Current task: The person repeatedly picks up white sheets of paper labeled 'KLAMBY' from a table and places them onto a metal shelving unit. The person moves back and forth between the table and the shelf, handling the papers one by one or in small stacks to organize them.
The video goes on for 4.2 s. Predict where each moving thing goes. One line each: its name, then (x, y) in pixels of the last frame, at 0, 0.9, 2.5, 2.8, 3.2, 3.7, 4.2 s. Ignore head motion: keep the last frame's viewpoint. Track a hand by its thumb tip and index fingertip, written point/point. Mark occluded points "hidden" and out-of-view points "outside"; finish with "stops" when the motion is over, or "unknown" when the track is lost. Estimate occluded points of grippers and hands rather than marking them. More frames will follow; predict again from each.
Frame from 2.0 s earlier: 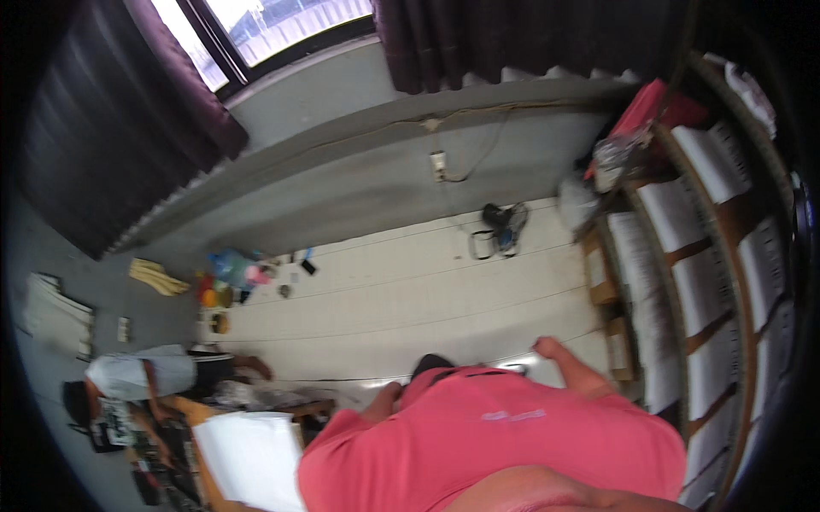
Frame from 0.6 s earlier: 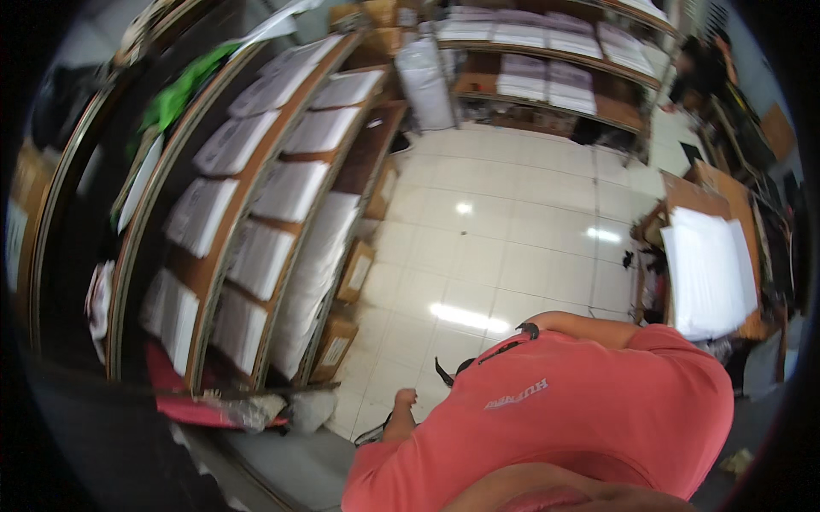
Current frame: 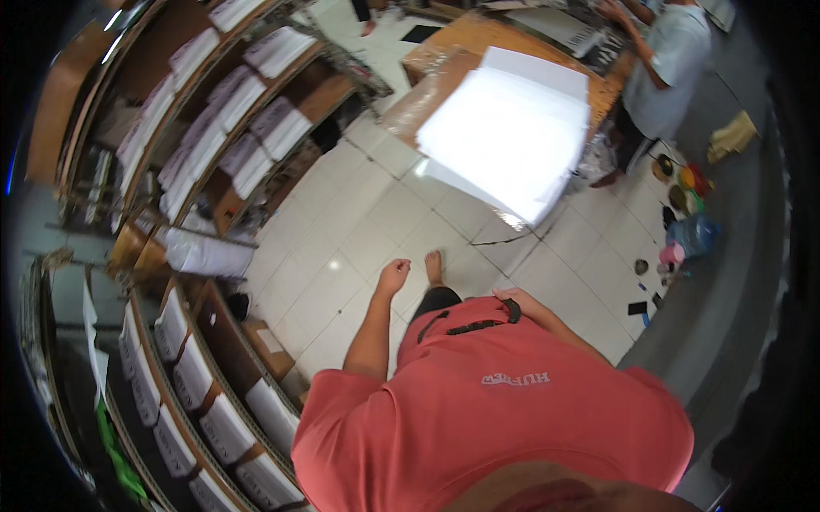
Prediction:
white KLAMBY printed sheet: hidden hidden (493, 127) (493, 129) (487, 116) (461, 112) (459, 112)
left hand: (408, 263)/(408, 262) (404, 103)/(408, 101) (518, 70)/(518, 72) (515, 75)/(517, 76) (479, 62)/(480, 64) (441, 74)/(441, 76) (444, 74)/(444, 76)
right hand: (494, 290)/(494, 304) (524, 272)/(526, 281) (495, 302)/(491, 312) (490, 285)/(485, 295) (498, 217)/(498, 226) (430, 136)/(430, 122) (425, 137)/(430, 125)

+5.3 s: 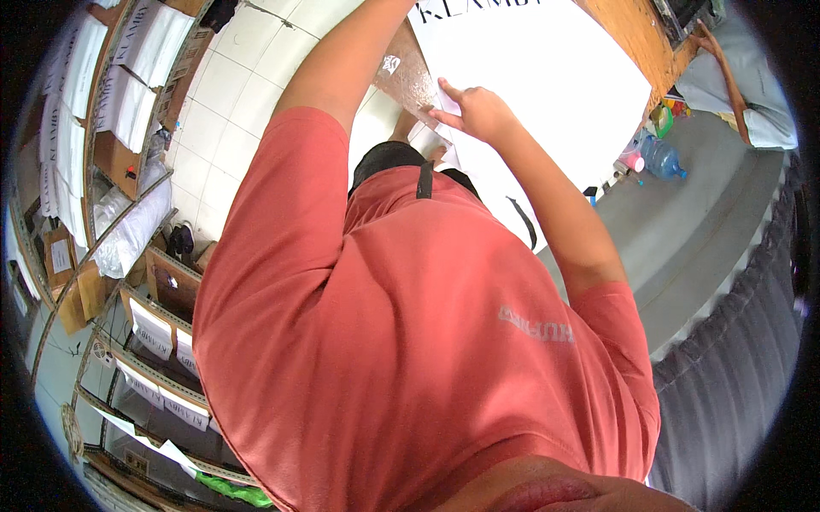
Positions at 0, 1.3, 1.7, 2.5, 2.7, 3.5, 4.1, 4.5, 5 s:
white KLAMBY printed sheet: (497, 70) (313, 61) (254, 105) (212, 196) (218, 196) (165, 38) outside (197, 40) (191, 112)
white KLAMBY printed sheet: hidden hidden hidden outside (520, 5) outside (499, 34) (496, 23) (506, 23)
left hand: outside (223, 117)/(227, 105) (189, 184)/(190, 166) (181, 270)/(179, 251) (180, 261)/(179, 242) (128, 22)/(136, 16) (134, 37)/(143, 29) (131, 87)/(135, 77) (144, 170)/(147, 156)
right hand: (432, 117)/(445, 78) (547, 154)/(535, 153) (549, 140)/(539, 137) (529, 9)/(533, 5) (525, 17)/(527, 13) (466, 9)/outside outside outside (456, 29)/(461, 18)

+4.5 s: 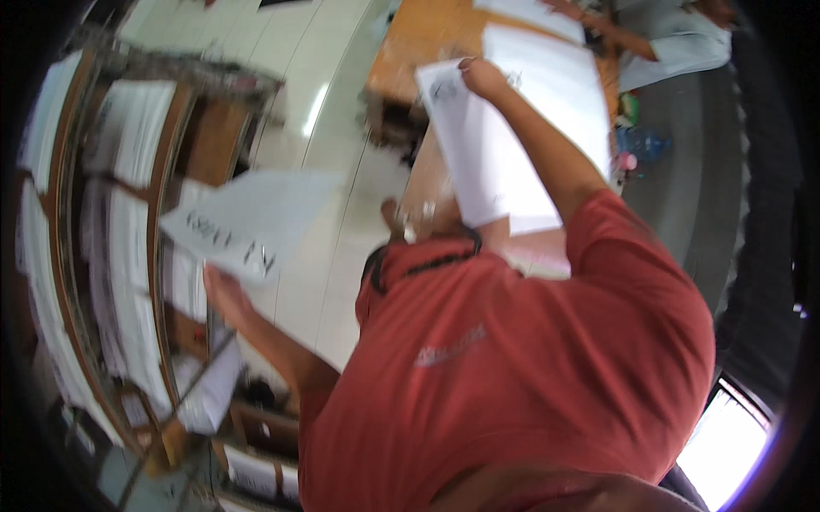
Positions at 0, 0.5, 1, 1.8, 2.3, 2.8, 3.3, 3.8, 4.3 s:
white KLAMBY printed sheet: (250, 220) (271, 283) (306, 351) (331, 401) (316, 452) (261, 484) outside outside outside
white KLAMBY printed sheet: (477, 138) (484, 136) (477, 130) (326, 189) (223, 384) (203, 433) (197, 447) (208, 464) (194, 467)
left hand: (211, 267)/(210, 259) (252, 336)/(248, 324) (302, 410)/(298, 401) (340, 442)/(338, 437) (309, 478)/(306, 474) outside/(254, 509) outside outside outside
right hand: (463, 70)/(461, 72) (454, 160)/(452, 147) (459, 63)/(451, 55) (242, 169)/(240, 165) (156, 392)/(152, 388) (163, 432)/(160, 429) (164, 444)/(163, 441) (184, 463)/(182, 460) (178, 464)/(174, 461)

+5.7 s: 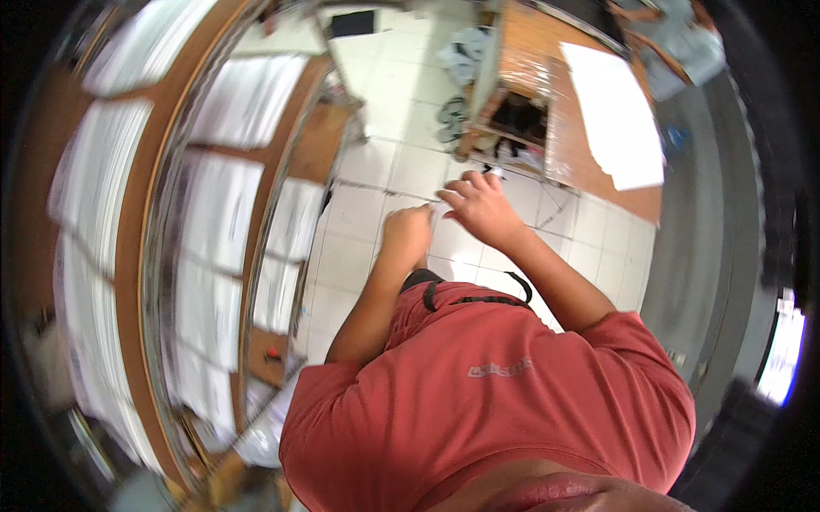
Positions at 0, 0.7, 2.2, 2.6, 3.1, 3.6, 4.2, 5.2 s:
white KLAMBY printed sheet: (436, 218) (436, 123) (468, 81) (464, 86) (465, 86) (459, 87) (451, 88) (431, 156)
white KLAMBY printed sheet: hidden hidden hidden hidden hidden (585, 43) (585, 102) (566, 99)
left hand: (430, 215)/(427, 216) (418, 123)/(420, 122) (441, 68)/(436, 68) (431, 68)/(427, 69) (436, 67)/(428, 68) (430, 69)/(423, 70) (423, 67)/(408, 71) (406, 178)/(401, 176)
right hand: (451, 213)/(444, 195) (638, 146)/(642, 131) (555, 160)/(568, 183) (555, 160)/(570, 182) (554, 160)/(568, 182) (554, 165)/(568, 184) (560, 88)/(573, 88) (559, 55)/(557, 54)

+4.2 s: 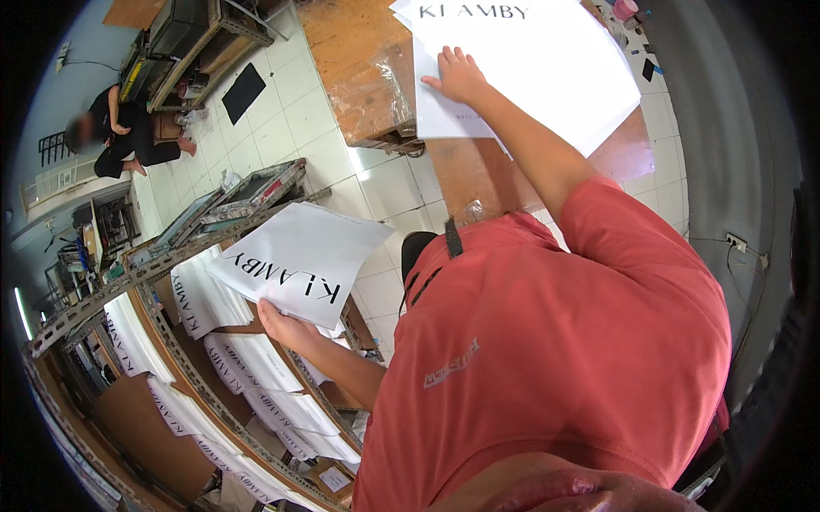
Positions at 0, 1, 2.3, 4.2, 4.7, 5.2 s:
white KLAMBY printed sheet: (300, 259) (332, 323) (384, 450) hidden hidden hidden
white KLAMBY printed sheet: (471, 64) (450, 69) (327, 356) (396, 420) (414, 388) (384, 312)
left hand: (262, 300)/(261, 292) (329, 351)/(328, 342) (378, 459)/(375, 458) (401, 425)/(384, 422) (422, 397)/(421, 392) (387, 322)/(388, 315)
right hand: (426, 78)/(446, 54) (393, 36)/(391, 34) (298, 358)/(296, 356) (395, 421)/(393, 418) (424, 397)/(423, 395) (455, 342)/(447, 332)

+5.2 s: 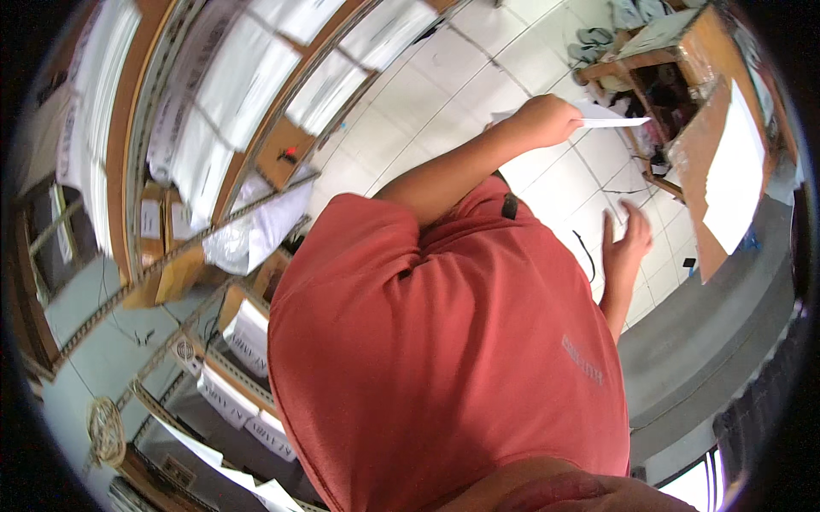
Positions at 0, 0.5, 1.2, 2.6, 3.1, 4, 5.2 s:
white KLAMBY printed sheet: (592, 118) (596, 60) (615, 33) (511, 30) (477, 31) (390, 16) outside
white KLAMBY printed sheet: hidden hidden (743, 134) (690, 86) (693, 39) (605, 145) (615, 155)
left hand: (583, 125)/(580, 123) (603, 50)/(601, 46) (619, 18)/(610, 15) (475, 10)/(467, 14) (441, 17)/(440, 17) outside/(354, 2) (396, 2)/(381, 3)
right hand: (608, 215)/(625, 202) (635, 187)/(637, 185) (745, 121)/(746, 127) (726, 78)/(726, 69) (733, 43)/(737, 44) (644, 173)/(641, 179) (633, 187)/(631, 189)

